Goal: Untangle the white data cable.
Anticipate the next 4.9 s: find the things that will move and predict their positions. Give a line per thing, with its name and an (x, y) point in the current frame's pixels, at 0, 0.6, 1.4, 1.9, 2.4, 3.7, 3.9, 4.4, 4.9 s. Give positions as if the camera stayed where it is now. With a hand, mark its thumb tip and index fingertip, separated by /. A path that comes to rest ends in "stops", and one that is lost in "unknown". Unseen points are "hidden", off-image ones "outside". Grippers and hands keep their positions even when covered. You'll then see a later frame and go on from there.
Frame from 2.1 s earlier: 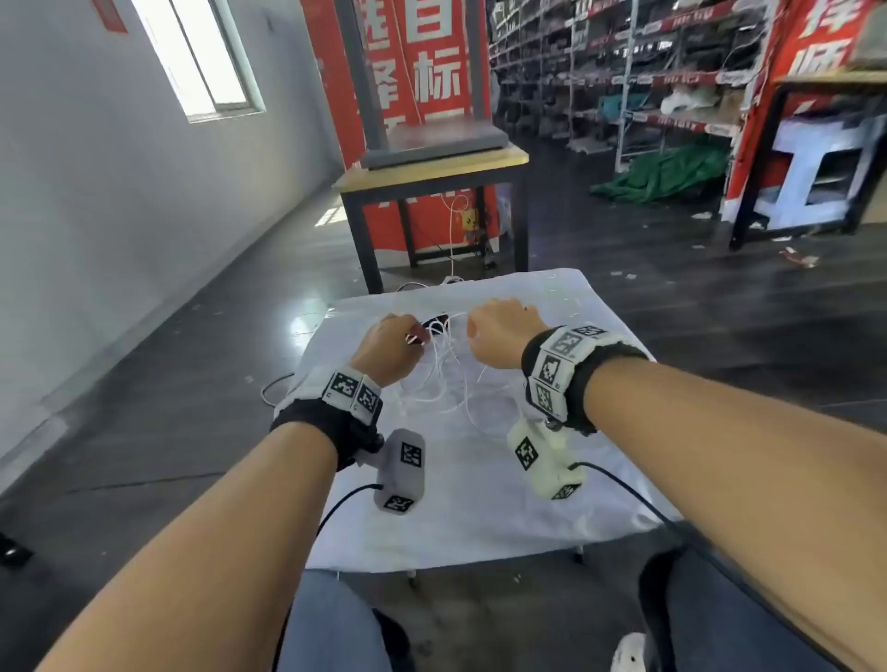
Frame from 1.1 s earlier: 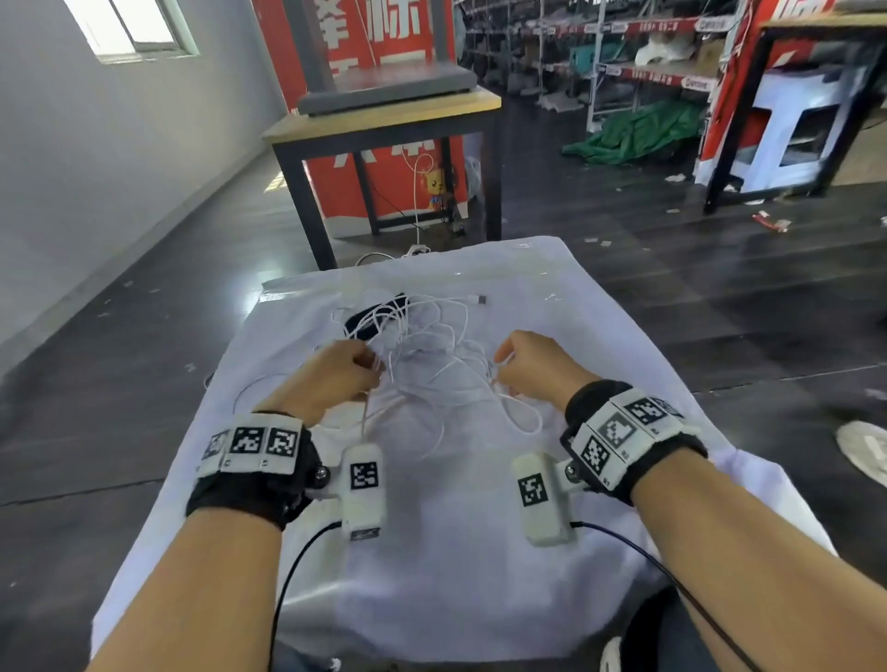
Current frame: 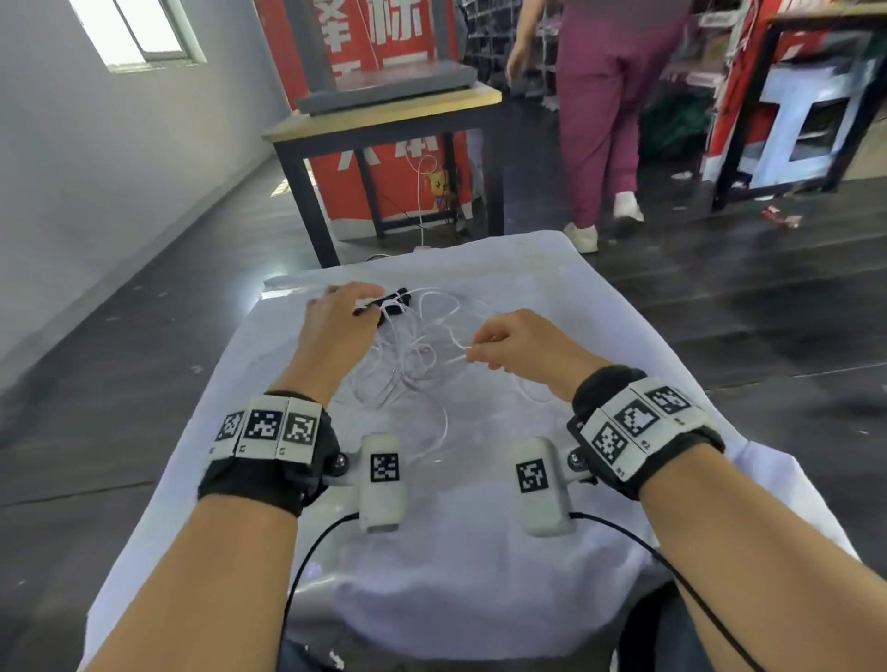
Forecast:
white data cable: (413, 349) (429, 345) (442, 352) (439, 350) (429, 331) (428, 347) (436, 355) (440, 351) (456, 342)
left hand: (368, 309)/(378, 291) (372, 350)/(409, 351) (415, 354)/(394, 341) (375, 372)/(413, 382) (378, 291)/(403, 273) (377, 338)/(403, 346) (396, 361)/(434, 378) (346, 330)/(357, 318) (406, 374)/(379, 380)
right hand: (463, 349)/(470, 355) (500, 364)/(505, 368) (527, 351)/(520, 355) (524, 343)/(510, 314) (527, 340)/(517, 342) (443, 330)/(433, 333) (441, 284)/(427, 310) (519, 341)/(499, 350) (546, 327)/(532, 325)

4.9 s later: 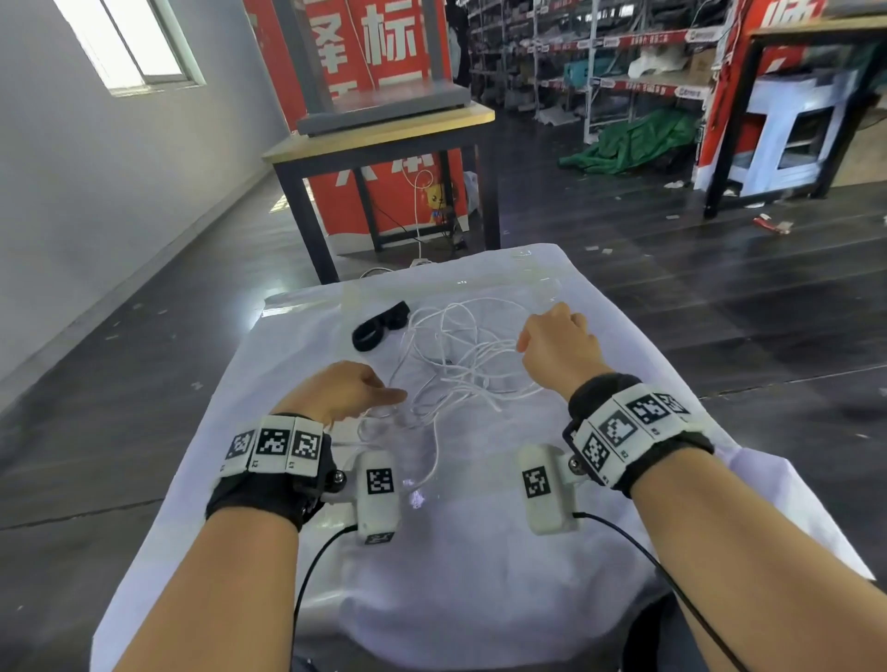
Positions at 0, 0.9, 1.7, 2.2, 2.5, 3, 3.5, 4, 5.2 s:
white data cable: (455, 358) (422, 358) (435, 354) (440, 367) (432, 371) (434, 372) (428, 366) (433, 380) (450, 363)
left hand: (406, 390)/(379, 396) (263, 351)/(301, 327) (426, 392)/(446, 362) (386, 395)/(413, 410) (379, 368)/(392, 337) (395, 300)/(411, 298) (368, 272)/(372, 287) (407, 311)/(417, 302) (392, 325)/(411, 319)
right hand: (542, 341)/(529, 339) (572, 310)/(562, 284) (497, 390)/(502, 372) (510, 358)/(513, 367) (490, 355)/(476, 353) (484, 339)/(483, 312) (493, 343)/(477, 348) (457, 314)/(456, 324) (504, 273)/(487, 271)

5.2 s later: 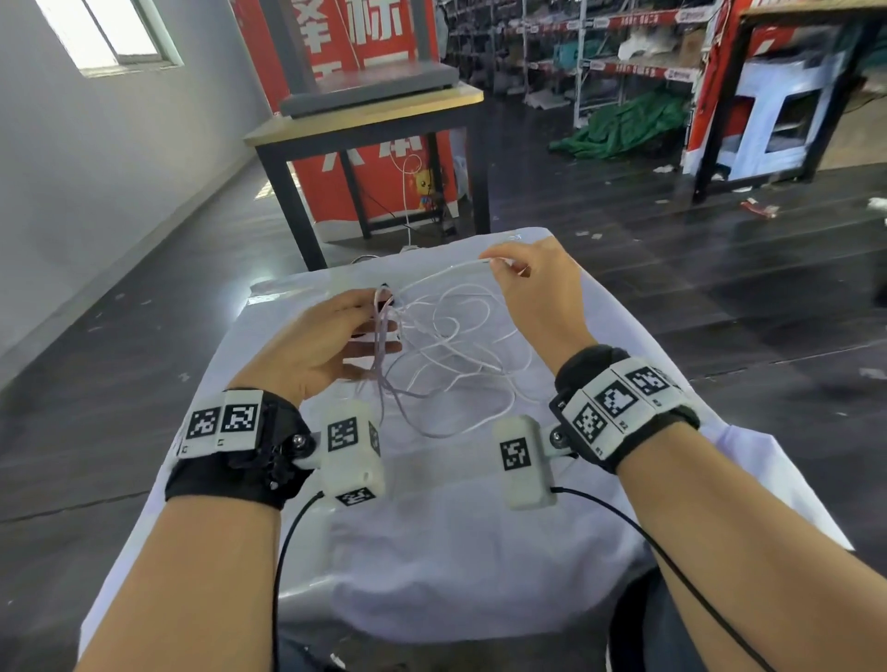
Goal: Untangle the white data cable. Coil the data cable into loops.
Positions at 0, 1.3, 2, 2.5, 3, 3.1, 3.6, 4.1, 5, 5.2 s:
white data cable: (441, 346) (410, 358) (428, 331) (433, 316) (438, 340) (436, 344) (424, 352) (427, 324) (413, 330) (408, 345)
left hand: (381, 308)/(400, 302) (380, 292)/(357, 251) (358, 262)/(370, 258) (375, 282)/(400, 293) (316, 260)/(333, 270) (329, 261)/(346, 267) (398, 250)/(418, 255) (256, 244)/(281, 238) (185, 189)/(209, 200) (247, 227)/(268, 242)
right hand: (495, 254)/(478, 252) (391, 366)/(403, 329) (430, 324)/(441, 313) (456, 297)/(456, 289) (486, 298)/(490, 284) (473, 284)/(480, 275) (388, 314)/(386, 310) (442, 240)/(450, 277) (452, 276)/(427, 248) (417, 294)/(410, 268)

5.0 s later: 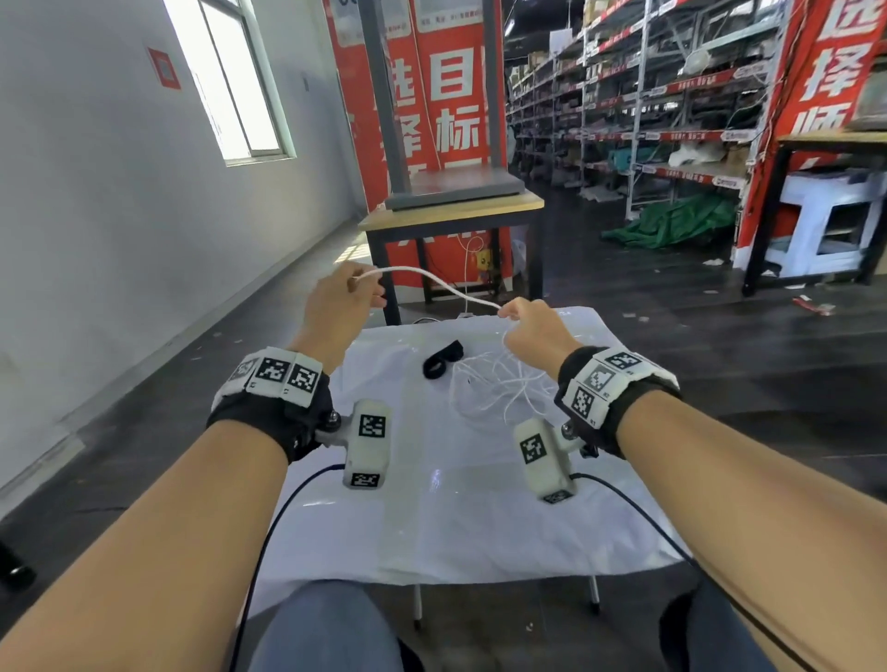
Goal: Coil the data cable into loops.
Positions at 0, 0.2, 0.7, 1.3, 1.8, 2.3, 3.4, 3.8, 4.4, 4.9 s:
white data cable: (488, 367) (484, 377) (481, 392) (492, 388) (491, 407) (491, 393) (496, 378) (493, 378) (492, 380) (504, 389)
left hand: (371, 271)/(379, 276) (400, 294)/(408, 303) (409, 287)/(420, 294) (341, 295)/(357, 309) (475, 369)/(484, 360) (461, 366)/(468, 377) (448, 344)/(468, 347) (430, 342)/(452, 348) (457, 350)/(467, 352) (486, 374)/(494, 376)
right hand: (517, 334)/(500, 314) (492, 344)/(488, 326) (474, 359)/(461, 352) (486, 389)/(477, 405) (492, 367)/(484, 380) (523, 360)/(517, 374) (483, 391)/(465, 399) (483, 398)/(466, 409) (485, 399)/(469, 411) (521, 374)/(514, 368)

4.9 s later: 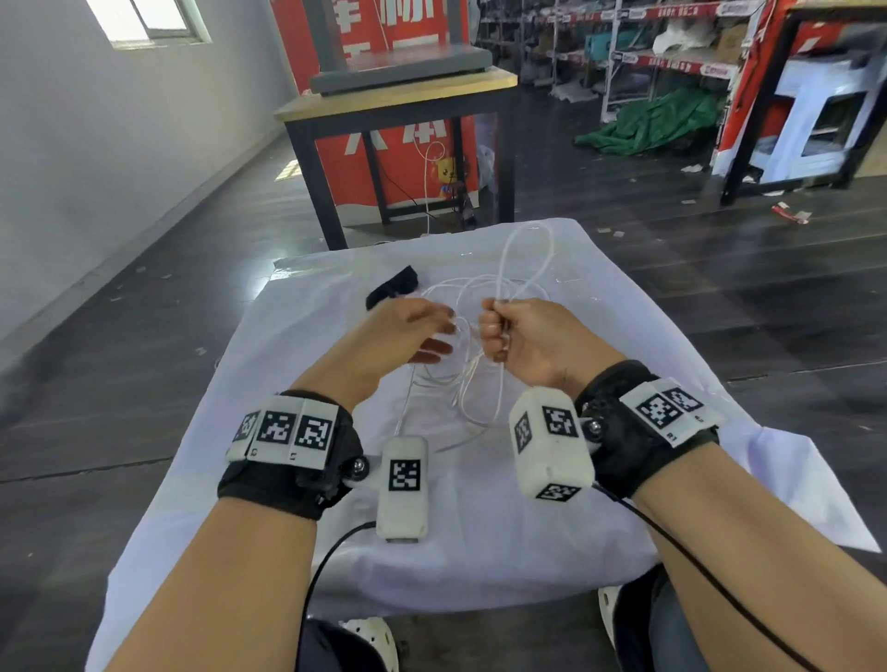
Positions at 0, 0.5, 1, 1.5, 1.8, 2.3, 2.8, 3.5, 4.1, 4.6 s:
white data cable: (471, 333) (474, 325) (464, 341) (451, 338) (450, 335) (451, 340) (447, 341) (449, 337) (437, 330) (461, 338)
left hand: (445, 314)/(457, 316) (498, 425)/(495, 419) (457, 354)/(472, 348) (426, 314)/(434, 298) (409, 310)/(423, 301) (414, 326)/(424, 322) (415, 316)/(419, 327) (403, 300)/(413, 318) (379, 269)/(404, 284) (414, 288)/(425, 302)
right hand: (493, 310)/(484, 303) (517, 314)/(519, 289) (490, 347)/(474, 341) (448, 306)/(450, 372) (434, 356)/(446, 384) (448, 365)/(437, 390) (451, 374)/(434, 398) (444, 359)/(465, 391) (445, 330)/(465, 361) (538, 254)/(530, 276)

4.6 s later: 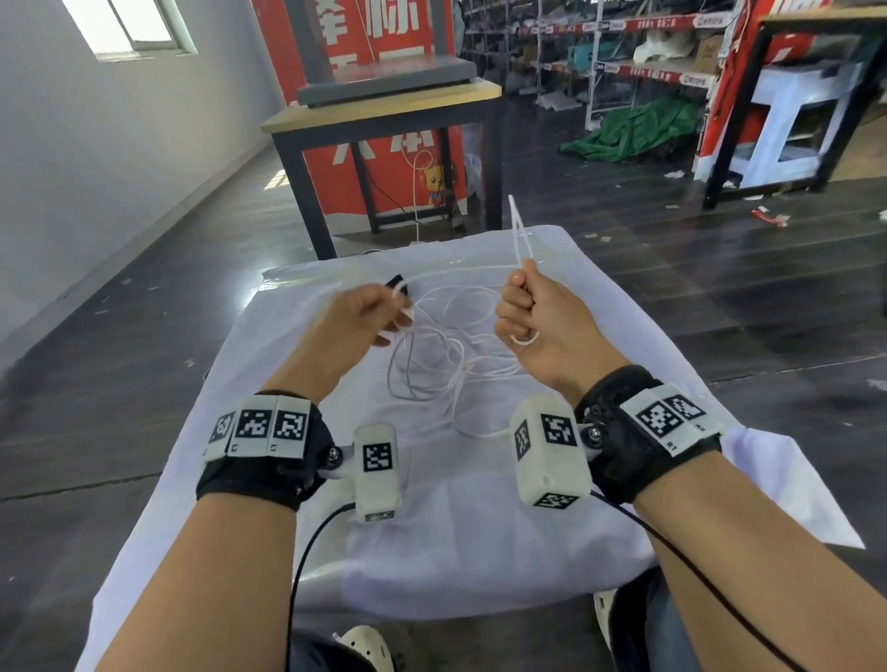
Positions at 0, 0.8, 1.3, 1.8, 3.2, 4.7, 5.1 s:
white data cable: (450, 346) (481, 334) (484, 328) (459, 340) (457, 347) (440, 369) (436, 347)
left hand: (403, 298)/(413, 311) (469, 348)/(477, 323) (412, 363)/(418, 369) (370, 364)/(361, 307) (447, 305)/(443, 311) (431, 315)/(438, 333) (399, 276)/(417, 274)
right hand: (524, 262)/(516, 284) (523, 263)/(525, 270) (598, 255)/(578, 260) (584, 300)/(577, 300) (572, 281)/(550, 288) (457, 341)/(452, 369) (467, 291)/(445, 336)

